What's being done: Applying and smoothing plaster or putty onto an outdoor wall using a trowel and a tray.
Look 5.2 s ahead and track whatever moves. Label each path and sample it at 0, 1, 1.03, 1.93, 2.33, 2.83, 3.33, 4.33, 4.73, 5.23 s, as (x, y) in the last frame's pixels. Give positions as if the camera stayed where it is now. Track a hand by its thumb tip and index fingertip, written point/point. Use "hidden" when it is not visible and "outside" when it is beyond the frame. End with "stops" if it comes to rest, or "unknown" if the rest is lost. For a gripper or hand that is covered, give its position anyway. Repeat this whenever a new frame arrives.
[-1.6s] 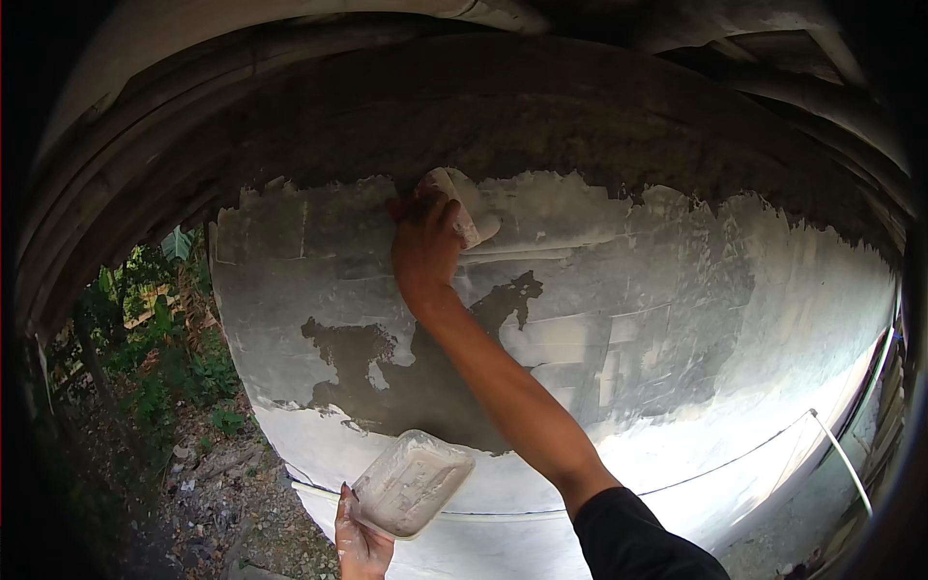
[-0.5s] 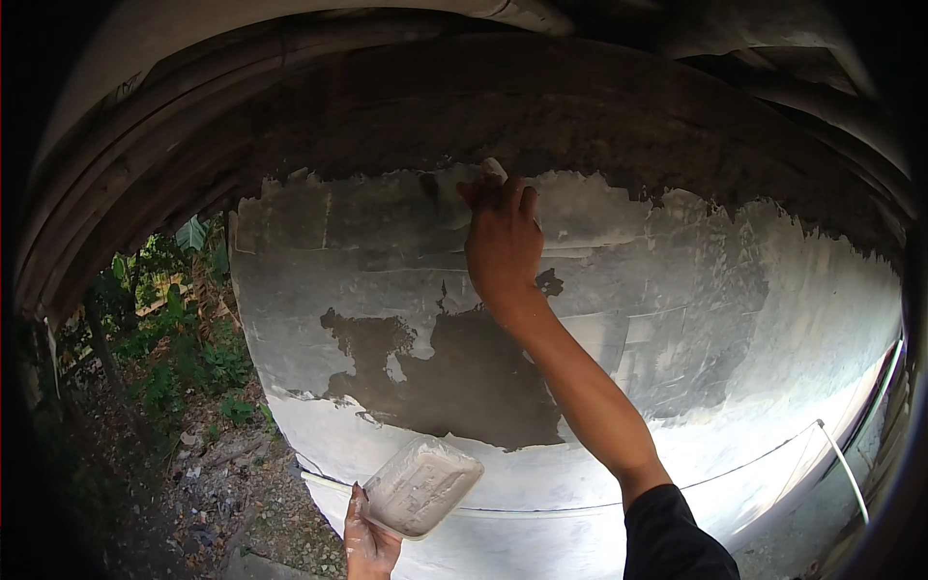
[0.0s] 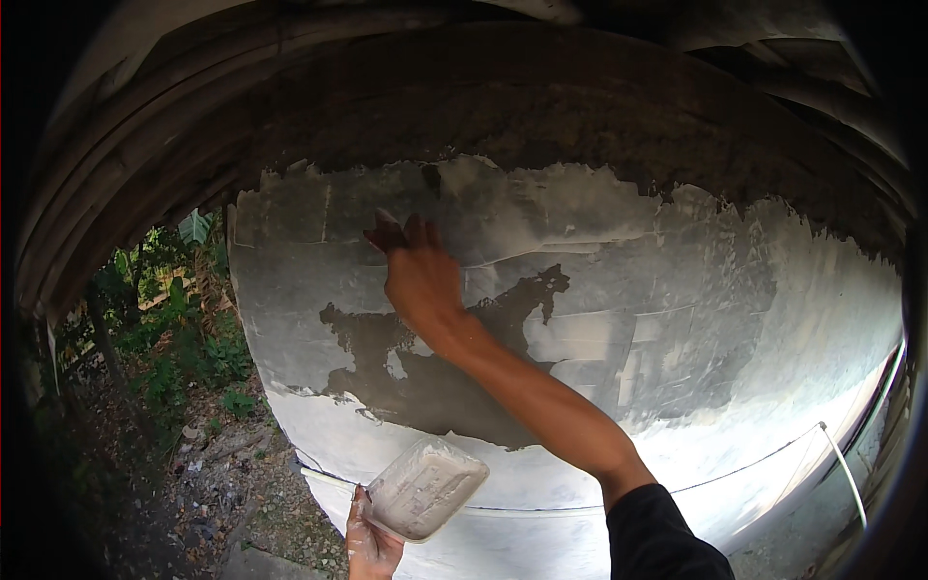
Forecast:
red plastic putty scraper: (389, 231) (441, 266) (438, 274) (467, 509) (481, 534) (492, 526) (526, 490) (509, 298) (493, 314) (616, 382)
rectangular plastic plaster tray: (425, 489) (439, 475) (440, 476) (461, 518) (483, 532) (490, 525) (491, 520) (450, 526) (430, 531) (431, 533)
left hand: (356, 488)/(381, 477) (375, 475)/(396, 466) (376, 476)/(396, 467) (413, 505)/(428, 503) (440, 518)/(454, 520) (446, 515)/(462, 516) (445, 507)/(457, 505) (396, 524)/(415, 516) (378, 533)/(393, 524) (376, 536)/(391, 526)
right hand: (391, 246)/(395, 220) (447, 281)/(444, 265) (440, 292)/(442, 275) (487, 508)/(483, 505) (500, 535)/(498, 532) (510, 528)/(507, 521) (533, 489)/(530, 492) (504, 339)/(514, 297) (479, 346)/(489, 324) (607, 403)/(618, 388)

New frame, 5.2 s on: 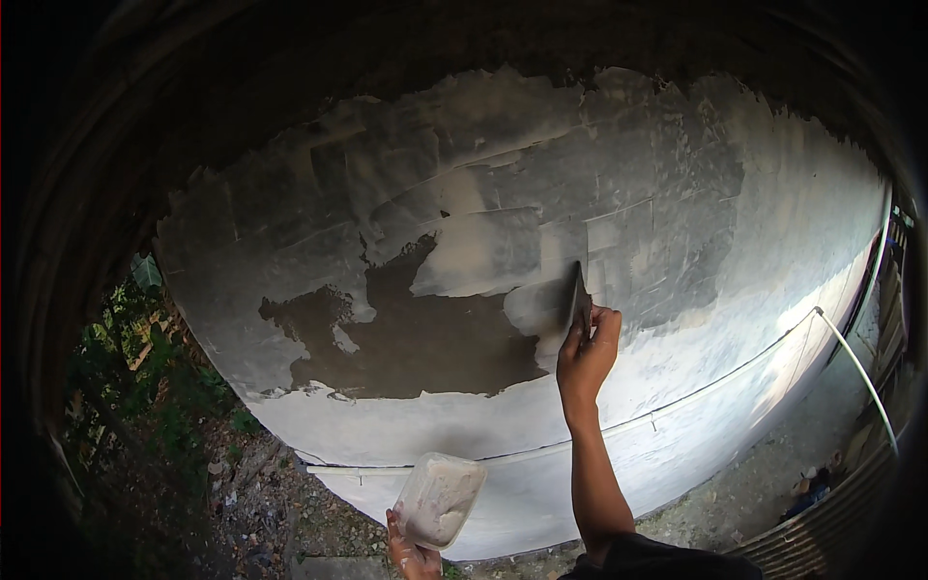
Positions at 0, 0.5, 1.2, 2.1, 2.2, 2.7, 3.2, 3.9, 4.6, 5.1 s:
red plastic putty scraper: (579, 300) (426, 338) (470, 372) (537, 374) (494, 388) (637, 311) (553, 352) (421, 388) (544, 380) (666, 360)
rectangular plastic plaster tray: (438, 500) (438, 502) (435, 510) (431, 511) (432, 510) (456, 500) (457, 492) (440, 516) (438, 507) (435, 507)
left hand: (385, 518)/(398, 503) (389, 518)/(403, 504) (386, 526)/(399, 511) (383, 523)/(398, 511) (385, 522)/(399, 509) (417, 518)/(417, 498) (422, 515)/(418, 490) (406, 529)/(418, 509) (396, 524)/(413, 504) (395, 520)/(403, 501)
right hand: (574, 326)/(581, 307) (447, 359)/(445, 340) (481, 395)/(477, 378) (527, 405)/(531, 384) (490, 421)/(491, 392) (631, 335)/(633, 322) (561, 369)/(559, 359) (443, 413)/(439, 393) (541, 410)/(546, 385) (668, 375)/(662, 376)

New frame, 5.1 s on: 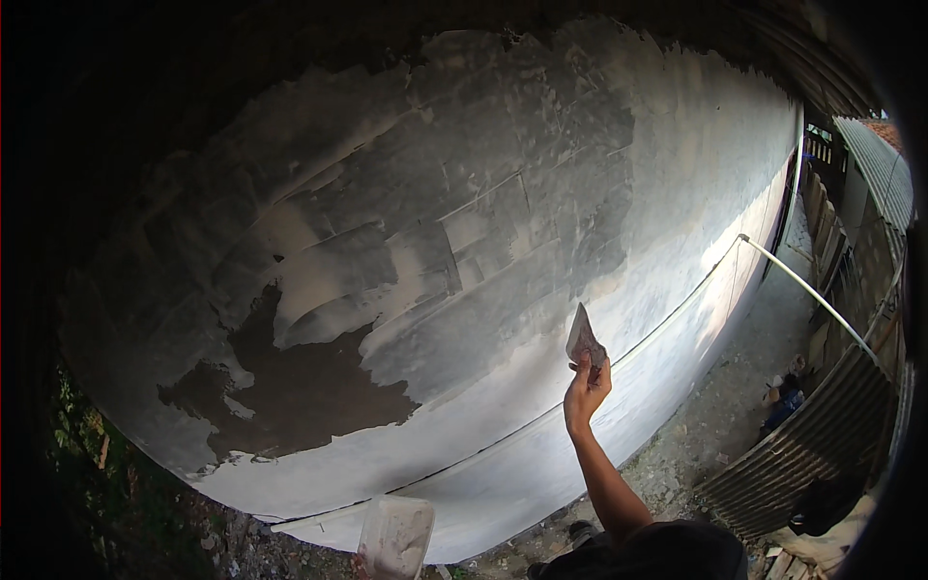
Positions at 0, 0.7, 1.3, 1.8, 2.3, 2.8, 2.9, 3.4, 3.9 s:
red plastic putty scraper: (583, 338) (410, 434) (482, 270) (515, 219) (274, 403) (565, 198) (518, 214) (254, 388) (308, 389)
rectangular plastic plaster tray: (396, 538) (399, 546) (397, 493) (381, 491) (349, 539) (364, 544) (363, 538) (356, 557) (378, 547)
left hand: (362, 562)/(365, 539) (370, 572)/(375, 550) (341, 509)/(356, 489) (321, 512)/(334, 487) (303, 573)/(311, 548) (323, 577)/(332, 553) (323, 567)/(327, 543) outside/(326, 563) outside/(343, 561)
right hand: (588, 354)/(583, 356) (426, 448)/(421, 437) (489, 304)/(483, 281) (522, 254)/(519, 225) (307, 420)/(293, 398) (578, 217)/(578, 202) (530, 246)/(529, 223) (293, 418)/(265, 382) (338, 404)/(312, 396)

